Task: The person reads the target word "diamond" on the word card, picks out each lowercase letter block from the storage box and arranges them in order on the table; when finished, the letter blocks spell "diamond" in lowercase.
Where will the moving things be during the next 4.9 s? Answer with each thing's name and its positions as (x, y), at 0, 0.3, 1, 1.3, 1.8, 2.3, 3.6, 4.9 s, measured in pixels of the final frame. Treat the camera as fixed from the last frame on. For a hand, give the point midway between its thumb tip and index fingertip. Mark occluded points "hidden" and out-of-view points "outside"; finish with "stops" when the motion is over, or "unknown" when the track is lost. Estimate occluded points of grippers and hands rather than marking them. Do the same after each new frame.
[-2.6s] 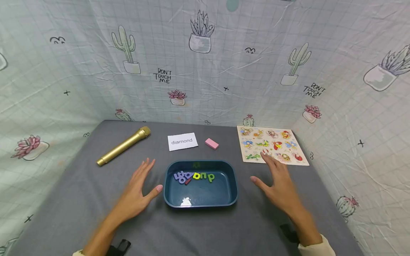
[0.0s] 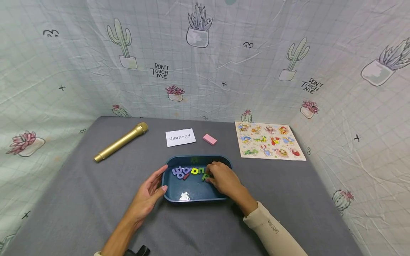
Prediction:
green letter d block: (206, 177) (204, 177) (198, 178) (195, 180) (194, 181) (195, 183) (208, 167) (239, 167)
right hand: (204, 178) (203, 177) (199, 180) (196, 181) (191, 182) (191, 184) (206, 170) (237, 168)

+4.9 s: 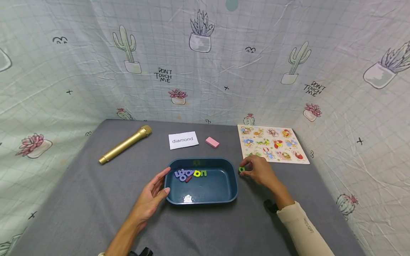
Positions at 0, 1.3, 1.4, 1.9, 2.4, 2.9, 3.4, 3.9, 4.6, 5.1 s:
right hand: (240, 171) (233, 162) (230, 162) (208, 166) (190, 175) (186, 179) (187, 182) (186, 184) (184, 187) (184, 188)

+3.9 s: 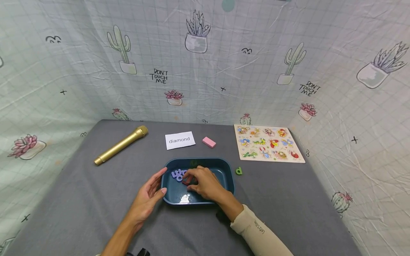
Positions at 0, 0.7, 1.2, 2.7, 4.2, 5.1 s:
red letter i block: (184, 183) (184, 186) (183, 186) (186, 183) (202, 170) (240, 162)
right hand: (183, 184) (181, 188) (180, 189) (185, 186) (200, 172) (239, 165)

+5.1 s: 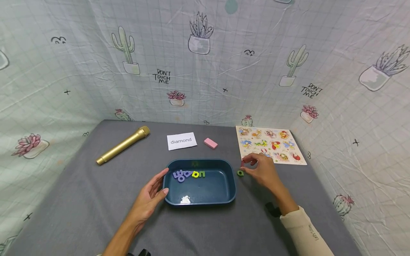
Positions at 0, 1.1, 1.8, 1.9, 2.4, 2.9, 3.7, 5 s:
red letter i block: (242, 164) (246, 172) stops
right hand: (241, 166) (246, 174) (245, 169) (244, 166) (227, 163) (208, 171) (193, 176) (194, 184)

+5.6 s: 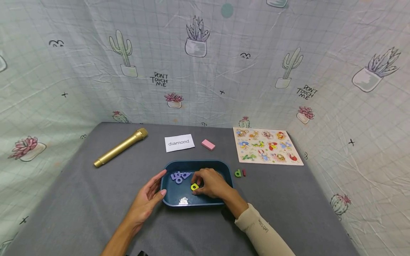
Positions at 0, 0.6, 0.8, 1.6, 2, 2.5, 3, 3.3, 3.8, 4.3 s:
yellow letter a block: (194, 187) (194, 183) (193, 182) (201, 173) (215, 167) (230, 163) (242, 163) (247, 164) (250, 170) (249, 171)
right hand: (191, 189) (191, 187) (190, 185) (198, 175) (212, 170) (228, 165) (240, 165) (245, 166) (247, 172) (248, 174)

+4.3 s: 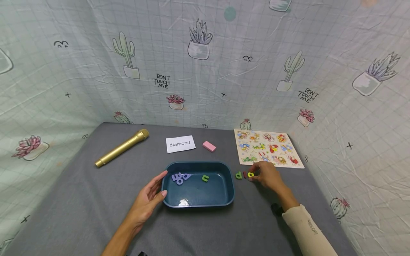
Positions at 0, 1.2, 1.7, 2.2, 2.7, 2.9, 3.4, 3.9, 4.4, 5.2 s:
purple letter m block: (177, 176) (177, 176) (177, 176) (177, 176) (177, 176) (177, 176) (177, 176) (176, 178) (178, 182) (178, 187)
purple letter o block: (179, 181) (179, 181) (179, 181) (179, 181) (179, 181) (179, 181) (179, 181) (179, 181) (181, 190) (180, 193)
right hand: (249, 177) (242, 163) (220, 165) (196, 173) (180, 175) (177, 176) (177, 182) (176, 183) (177, 184) (177, 186)

